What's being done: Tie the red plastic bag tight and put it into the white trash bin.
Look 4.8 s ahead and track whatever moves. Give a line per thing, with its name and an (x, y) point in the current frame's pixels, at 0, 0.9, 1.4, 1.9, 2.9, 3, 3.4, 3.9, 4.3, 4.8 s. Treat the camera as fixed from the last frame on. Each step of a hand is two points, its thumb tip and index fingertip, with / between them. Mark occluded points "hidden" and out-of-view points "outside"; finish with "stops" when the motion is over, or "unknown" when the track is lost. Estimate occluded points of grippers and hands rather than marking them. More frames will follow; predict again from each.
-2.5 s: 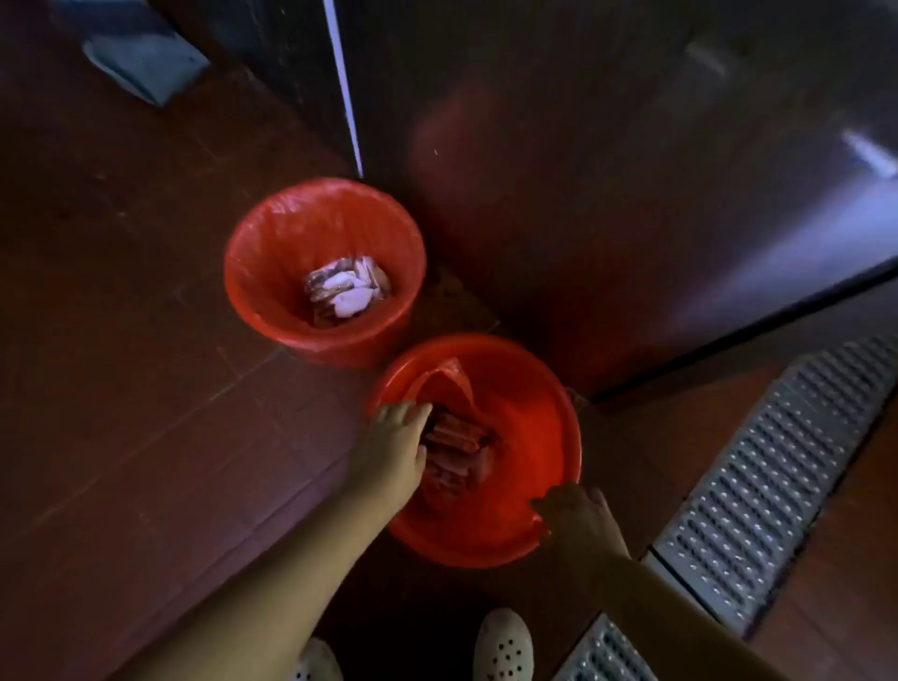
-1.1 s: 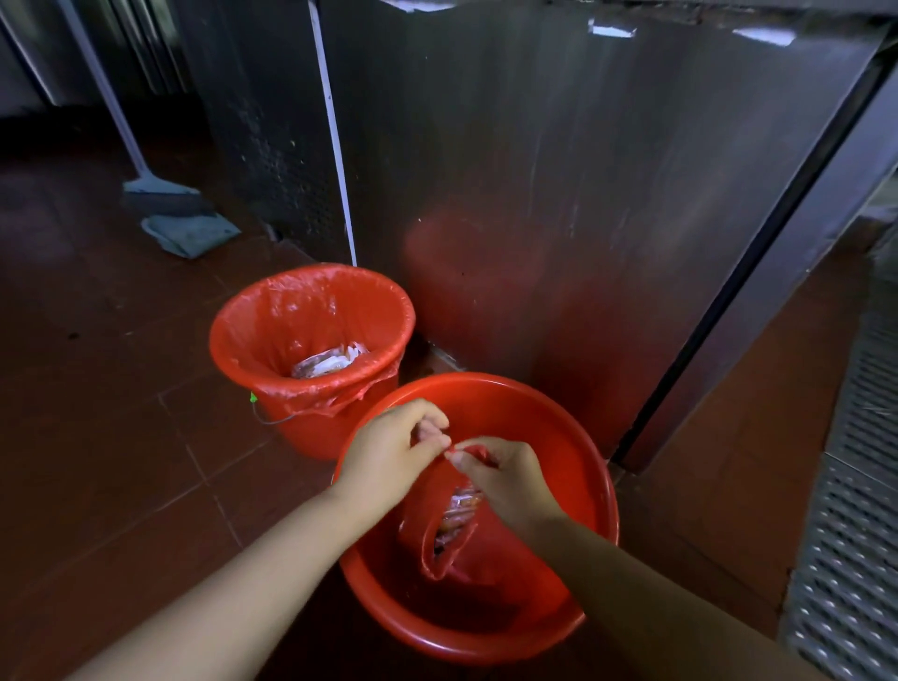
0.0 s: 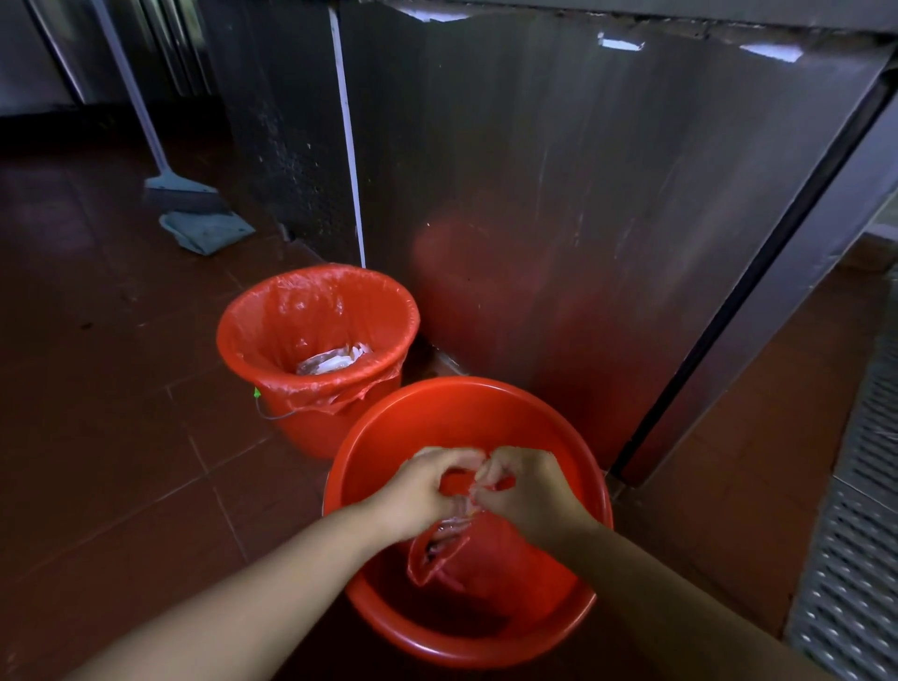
red plastic bag with dark scraps: (470, 550) (470, 542) (461, 510) (441, 507) (422, 539) (413, 540) (427, 553) (431, 541) (429, 526) (437, 545)
left hand: (466, 510)/(477, 476) (448, 461)/(449, 456) (434, 355)/(439, 355) (326, 407)/(332, 417) (415, 415)/(418, 425) (398, 408)/(401, 416) (351, 390)/(349, 384) (351, 424)/(353, 425) (378, 466)/(373, 475) (443, 489)/(453, 462)
right hand: (476, 487)/(487, 492) (474, 485)/(492, 484) (533, 375)/(537, 397) (585, 438)/(594, 464) (440, 459)/(418, 462) (431, 465)/(418, 469) (395, 487)/(389, 476) (445, 443)/(459, 444) (434, 489)/(447, 482) (447, 500)/(474, 479)

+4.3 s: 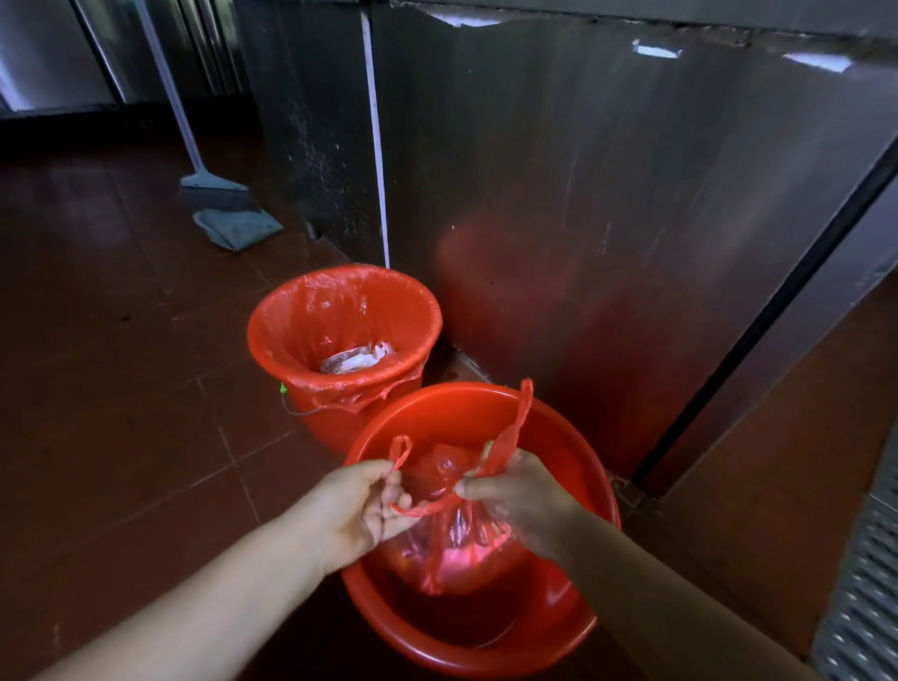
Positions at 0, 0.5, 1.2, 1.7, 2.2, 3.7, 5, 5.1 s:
red plastic bag with dark scraps: (449, 531) (456, 550) (452, 555) (484, 549) (485, 549) (234, 472) (81, 589) (81, 589)
red plastic bag with white paper scraps: (347, 338) (347, 338) (347, 338) (347, 338) (347, 338) (347, 338) (303, 354) (291, 370)
red bucket with green handle grip: (345, 352) (345, 352) (345, 352) (345, 352) (345, 352) (345, 352) (281, 366) (266, 378)
left hand: (400, 468)/(396, 478) (463, 494)/(473, 468) (479, 471)/(472, 468) (485, 467)/(492, 461) (482, 486)/(479, 482) (102, 329)/(104, 325) (177, 431)/(179, 413) (188, 428)/(187, 407)
right hand: (454, 494)/(468, 488) (467, 506)/(495, 487) (495, 461)/(498, 456) (499, 455)/(511, 457) (486, 472)/(495, 468) (318, 318)/(322, 354) (296, 424)/(282, 401) (304, 448)/(283, 428)

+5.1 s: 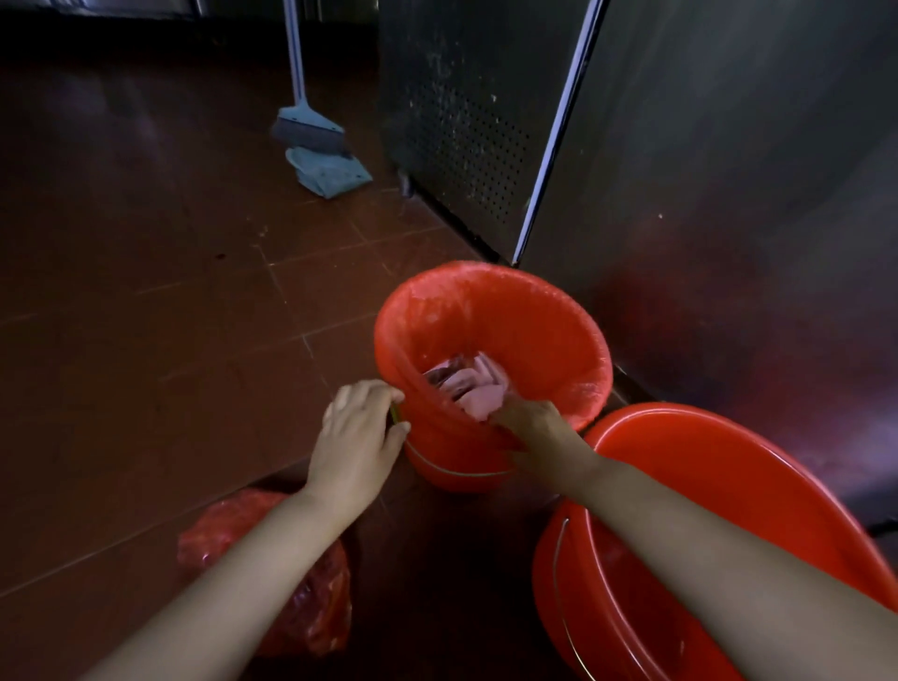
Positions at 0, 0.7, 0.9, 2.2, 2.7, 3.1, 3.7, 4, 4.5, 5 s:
red plastic bag with white paper scraps: (485, 362) (460, 438) (459, 436) (476, 456) (481, 477) (457, 466) (459, 475) (463, 480) stops
red bucket with green handle grip: (488, 375) (463, 457) (457, 464) stops
left hand: (404, 422)/(401, 396) (307, 423)/(315, 412) (306, 430)/(314, 425) (414, 316)/(426, 345) (522, 346)/(521, 365) (443, 311)/(460, 314) (471, 329)/(488, 328) (470, 383)/(468, 371) (444, 443)/(447, 369) (471, 387)/(486, 417)
right hand: (520, 462)/(492, 432) (577, 524)/(555, 510) (576, 485)/(566, 491) (576, 377)/(567, 377) (538, 342)/(521, 312) (493, 378)/(476, 399) (460, 361)/(431, 387) (480, 360)/(475, 414) (474, 420)/(476, 403) (507, 420)/(498, 412)

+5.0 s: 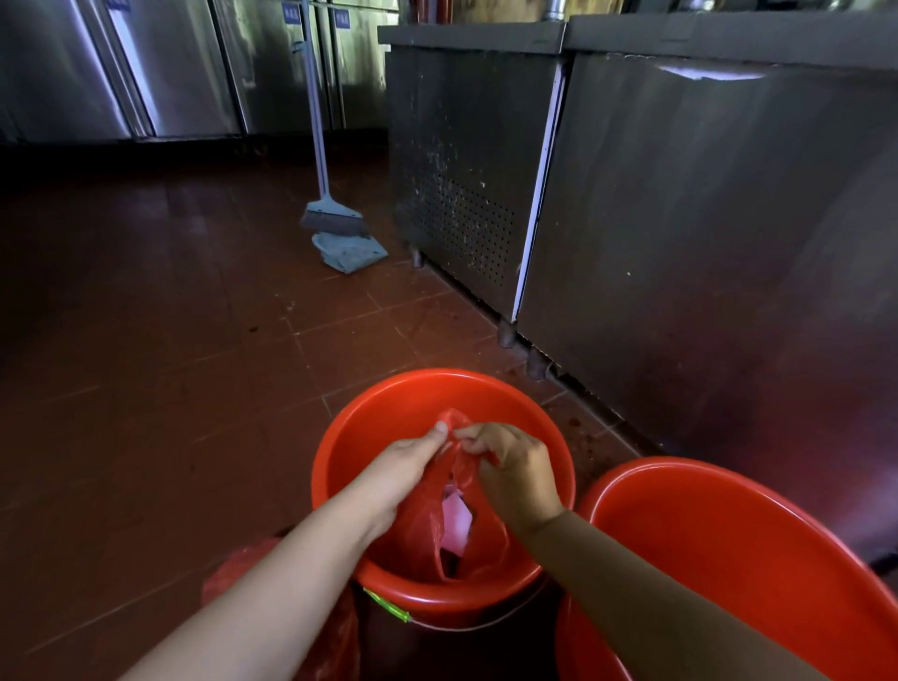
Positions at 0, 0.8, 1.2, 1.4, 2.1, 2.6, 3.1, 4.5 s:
red plastic bag with white paper scraps: (449, 513) (435, 495) (443, 490) (440, 499) (453, 504) (430, 525) (428, 524) (435, 538)
left hand: (448, 427)/(464, 453) (388, 376)/(376, 379) (262, 374)/(246, 378) (264, 399)/(254, 400) (443, 372)/(444, 385) (329, 364)/(313, 360) (326, 380)/(318, 373) (429, 477)/(438, 468)
right hand: (483, 456)/(472, 447) (516, 367)/(509, 381) (609, 369)/(615, 380) (609, 379)/(611, 393) (495, 305)/(464, 333) (443, 463)/(431, 456) (416, 464)/(424, 477) (450, 478)/(465, 478)

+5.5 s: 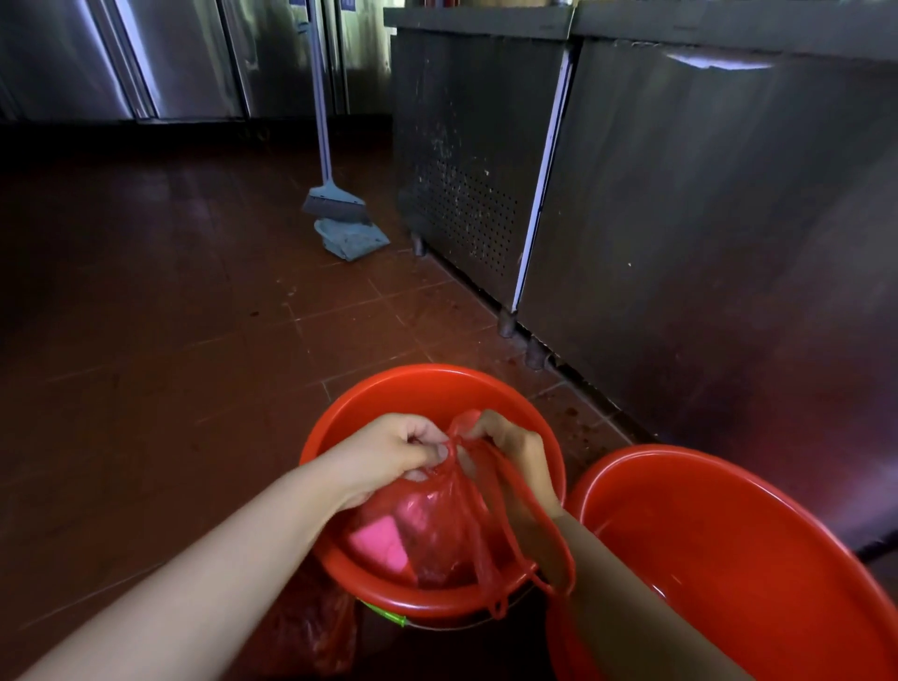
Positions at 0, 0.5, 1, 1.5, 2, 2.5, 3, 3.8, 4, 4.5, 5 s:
red plastic bag with dark scraps: (302, 629) (302, 629) (302, 629) (302, 629) (302, 629) (302, 629) (285, 593) (262, 571) (251, 570) (7, 566) hidden
red plastic bag with white paper scraps: (428, 520) (432, 488) (393, 478) (143, 573) outside outside outside (128, 638) (76, 643) hidden hidden
left hand: (446, 456)/(451, 452) (380, 417)/(379, 421) (335, 394)/(334, 392) (14, 429)/(31, 416) outside (209, 599)/(213, 600) (207, 550)/(209, 556) (120, 587)/(116, 578) (7, 665)/(23, 644) unknown
right hand: (459, 445)/(464, 445) (471, 414)/(486, 434) (453, 356)/(449, 377) (231, 320)/(222, 361) (182, 546)/(183, 555) (215, 597)/(210, 590) (301, 543)/(285, 541) (256, 536)/(273, 544) (228, 542)/(247, 563) outside unknown

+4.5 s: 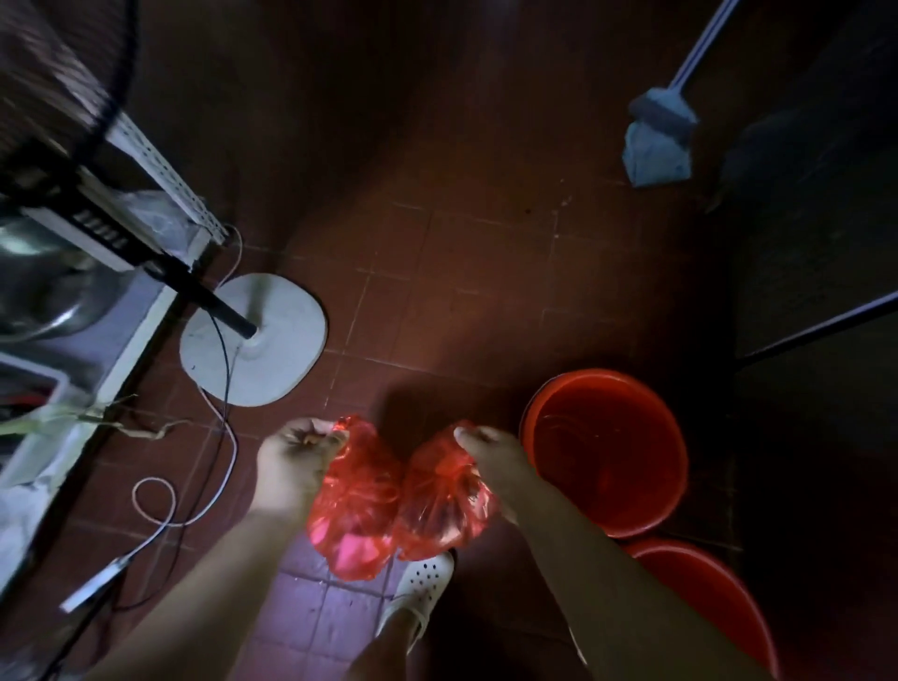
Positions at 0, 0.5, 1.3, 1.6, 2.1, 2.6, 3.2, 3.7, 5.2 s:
red plastic bag with dark scraps: (446, 494) (481, 318) (630, 14) outside outside outside outside outside outside
red plastic bag with white paper scraps: (355, 501) (343, 435) outside outside outside outside outside outside outside
left hand: (342, 436)/(339, 435) (347, 318)/(350, 321) outside outside outside outside outside outside outside
right hand: (452, 433)/(451, 449) (520, 275)/(549, 263) outside outside outside outside outside outside outside

